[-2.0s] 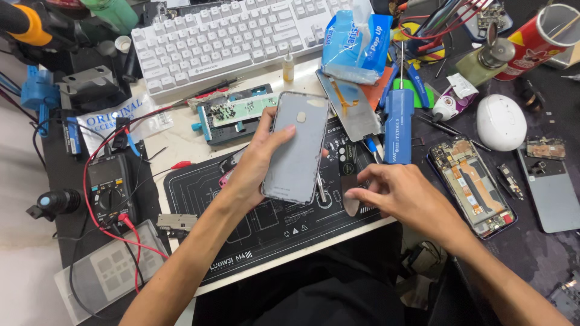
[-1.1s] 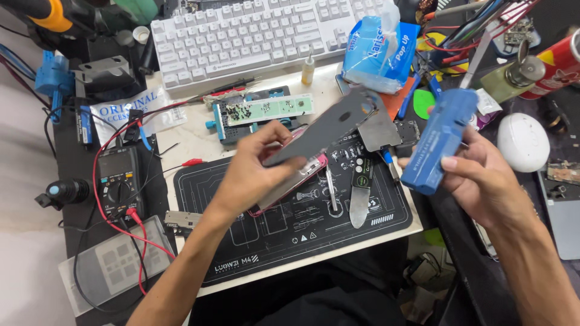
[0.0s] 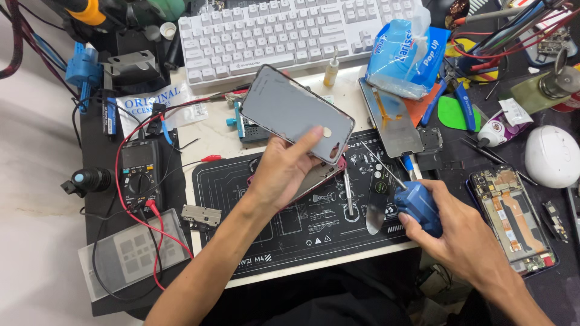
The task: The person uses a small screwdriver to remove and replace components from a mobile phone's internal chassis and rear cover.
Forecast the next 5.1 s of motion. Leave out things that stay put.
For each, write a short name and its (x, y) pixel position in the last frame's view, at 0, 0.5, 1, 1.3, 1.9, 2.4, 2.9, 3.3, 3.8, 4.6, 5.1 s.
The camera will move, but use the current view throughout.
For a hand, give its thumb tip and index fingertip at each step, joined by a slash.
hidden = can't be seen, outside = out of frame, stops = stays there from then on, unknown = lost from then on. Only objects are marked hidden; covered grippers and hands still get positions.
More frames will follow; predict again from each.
gray phone rear cover: (297, 114) (308, 118) (305, 115) (304, 115) (302, 116) (303, 117) (309, 120) (340, 137) (348, 148) (342, 141) (345, 146)
blue electric screwdriver tool: (421, 208) (416, 208) (414, 211) (413, 212) (413, 212) (412, 214) (418, 212) (428, 220) (425, 221) stops
left hand: (318, 128)/(327, 121) (326, 143)/(326, 136) (326, 141)/(323, 132) (325, 142)/(324, 134) (323, 142)/(326, 136) (324, 141)/(328, 136) (329, 145)/(330, 139) (342, 163)/(348, 147) (346, 173)/(350, 161) (343, 166)/(347, 151) (346, 169)/(350, 152)
right hand: (398, 217)/(416, 186) (397, 218)/(418, 193) (396, 221)/(416, 195) (396, 222)/(415, 191) (395, 225)/(413, 192) (394, 225)/(412, 193) (400, 223)/(416, 191) (413, 233)/(421, 196) (412, 239)/(414, 199) (409, 241)/(412, 202) (407, 237)/(413, 199)

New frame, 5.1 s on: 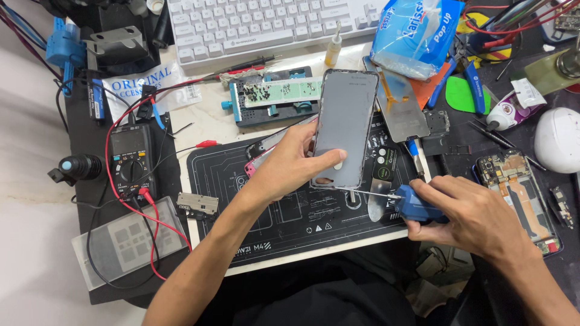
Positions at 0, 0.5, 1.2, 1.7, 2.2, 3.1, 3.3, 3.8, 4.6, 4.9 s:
gray phone rear cover: (344, 129) (350, 135) (349, 132) (352, 136) (353, 137) (330, 119) (315, 108) (313, 124) (319, 129) (293, 122)
blue electric screwdriver tool: (424, 205) (421, 208) (424, 204) (420, 206) (419, 206) (424, 207) (417, 210) (389, 213) (390, 212) (384, 215)
left hand: (345, 153)/(350, 134) (350, 159)/(351, 149) (350, 155)/(351, 143) (351, 159)/(350, 149) (352, 159)/(350, 150) (335, 140)/(338, 127) (318, 135)/(344, 111) (293, 99)/(353, 111) (298, 102)/(360, 122) (272, 104)/(329, 101)
right hand: (408, 222)/(415, 183) (402, 226)/(409, 185) (410, 220)/(416, 183) (400, 224)/(405, 183) (404, 226)/(408, 185) (407, 224)/(413, 183) (397, 228)/(404, 186) (373, 231)/(377, 186) (376, 232)/(381, 188) (366, 232)/(377, 189)

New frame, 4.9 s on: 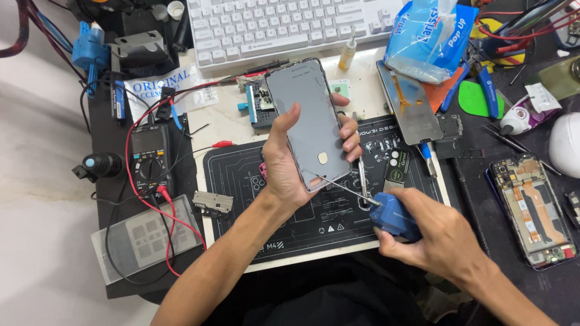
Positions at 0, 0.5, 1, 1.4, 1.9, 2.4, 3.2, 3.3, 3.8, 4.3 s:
gray phone rear cover: (308, 124) (291, 121) (281, 120) (298, 123) (321, 117) (323, 123) (341, 134) (334, 133) (367, 132) (374, 142)
blue electric screwdriver tool: (397, 217) (375, 228) (372, 230) (371, 227) (412, 203) (404, 211) (394, 211) (404, 209) (437, 202) (433, 204)
left hand: (289, 106)/(343, 105) (256, 107)/(320, 99) (242, 104)/(310, 98) (253, 112)/(332, 95) (331, 114)/(329, 69) (333, 116)/(332, 73) (338, 123)/(352, 89) (318, 118)/(349, 89) (348, 127)/(354, 91) (349, 129)/(366, 111)
right hand: (378, 234)/(389, 192) (358, 245)/(371, 204) (356, 247)/(368, 207) (355, 240)/(358, 207) (396, 218)/(409, 175) (387, 226)/(403, 185) (377, 226)/(389, 183) (387, 223)/(398, 187) (415, 220)/(428, 175) (413, 220)/(423, 179)

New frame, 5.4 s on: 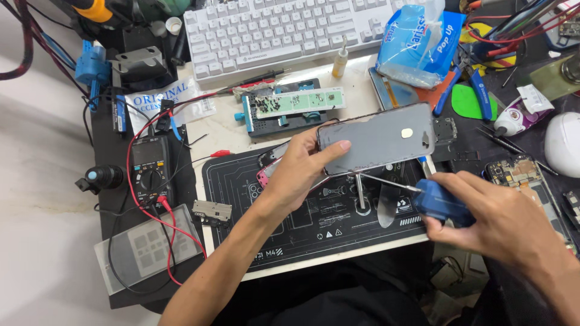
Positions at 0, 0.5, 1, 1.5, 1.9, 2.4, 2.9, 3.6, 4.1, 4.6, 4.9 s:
gray phone rear cover: (376, 139) (383, 161) (384, 166) (383, 150) (325, 118) (324, 122) (313, 121) (325, 121) (324, 121) stops
blue electric screwdriver tool: (444, 204) (434, 205) (429, 208) (440, 204) (440, 197) (419, 205) (416, 207) (423, 198) stops
left hand: (347, 143)/(355, 137) (358, 158)/(361, 157) (361, 161)/(368, 156) (354, 153)/(360, 144) (329, 151)/(351, 126) (318, 120)/(360, 119) (307, 117)/(351, 111) (316, 118)/(355, 122) (313, 117)/(355, 123) stops
right hand: (430, 221)/(434, 176) (423, 225)/(424, 182) (415, 229)/(418, 185) (425, 219)/(436, 179) (422, 214)/(435, 171) (399, 222)/(408, 180) (397, 225)/(407, 185) (402, 216)/(423, 173) stops

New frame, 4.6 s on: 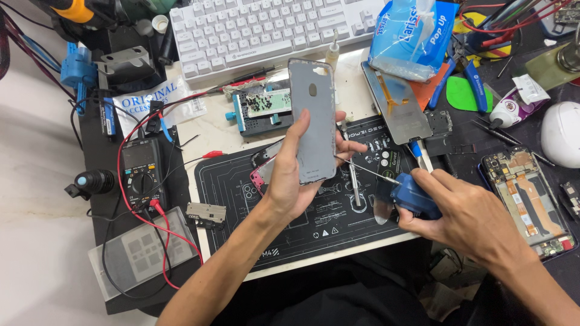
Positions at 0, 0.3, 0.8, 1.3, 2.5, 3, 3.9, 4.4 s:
gray phone rear cover: (313, 120) (311, 120) (311, 120) (306, 118) (307, 120) (303, 120) (311, 122) (325, 127)
blue electric screwdriver tool: (418, 197) (419, 195) (402, 211) (406, 206) (392, 210) (396, 211) (395, 213) (395, 216)
left hand: (302, 115)/(343, 117) (301, 114)/(344, 116) (290, 110)/(350, 112) (299, 114)/(352, 110) (294, 115)/(346, 110) (291, 114)/(345, 108) (295, 114)/(353, 113) (306, 117)/(367, 122)
right hand: (398, 215)/(415, 173) (398, 213)/(418, 170) (386, 229)/(384, 186) (390, 222)/(398, 181) (375, 228)/(379, 186) (381, 229)/(386, 187) (380, 231)/(382, 188) (379, 235)/(380, 190)

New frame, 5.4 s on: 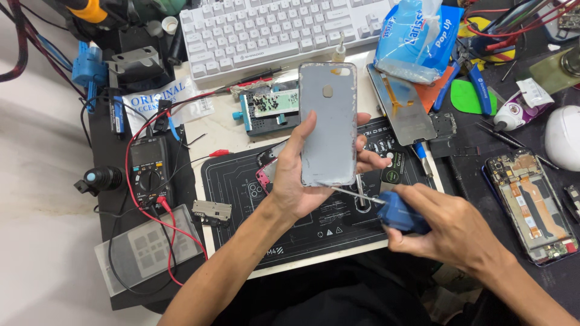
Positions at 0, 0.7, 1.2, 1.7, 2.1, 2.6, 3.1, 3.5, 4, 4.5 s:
gray phone rear cover: (328, 124) (390, 171) (489, 217) stops
blue electric screwdriver tool: (404, 214) (435, 218) (452, 223) (477, 220) (490, 218) (493, 222) (496, 222) (493, 214) (486, 212) (487, 241)
left hand: (309, 113)/(369, 119) (387, 193)/(387, 161) (374, 179)/(371, 176) (381, 198)/(371, 187) (382, 203)/(372, 194) (382, 211)/(372, 201) (381, 217)/(370, 206) (380, 205)/(370, 195) (380, 198)/(375, 187) (384, 200)/(377, 192)
right hand: (388, 233)/(388, 191) (436, 214)/(402, 187) (425, 229)/(421, 212) (455, 240)/(449, 214) (466, 244)/(451, 206) (467, 248)/(456, 202) (473, 249)/(462, 204) (468, 239)/(464, 199) (459, 232)/(455, 202) (460, 249)/(440, 229)

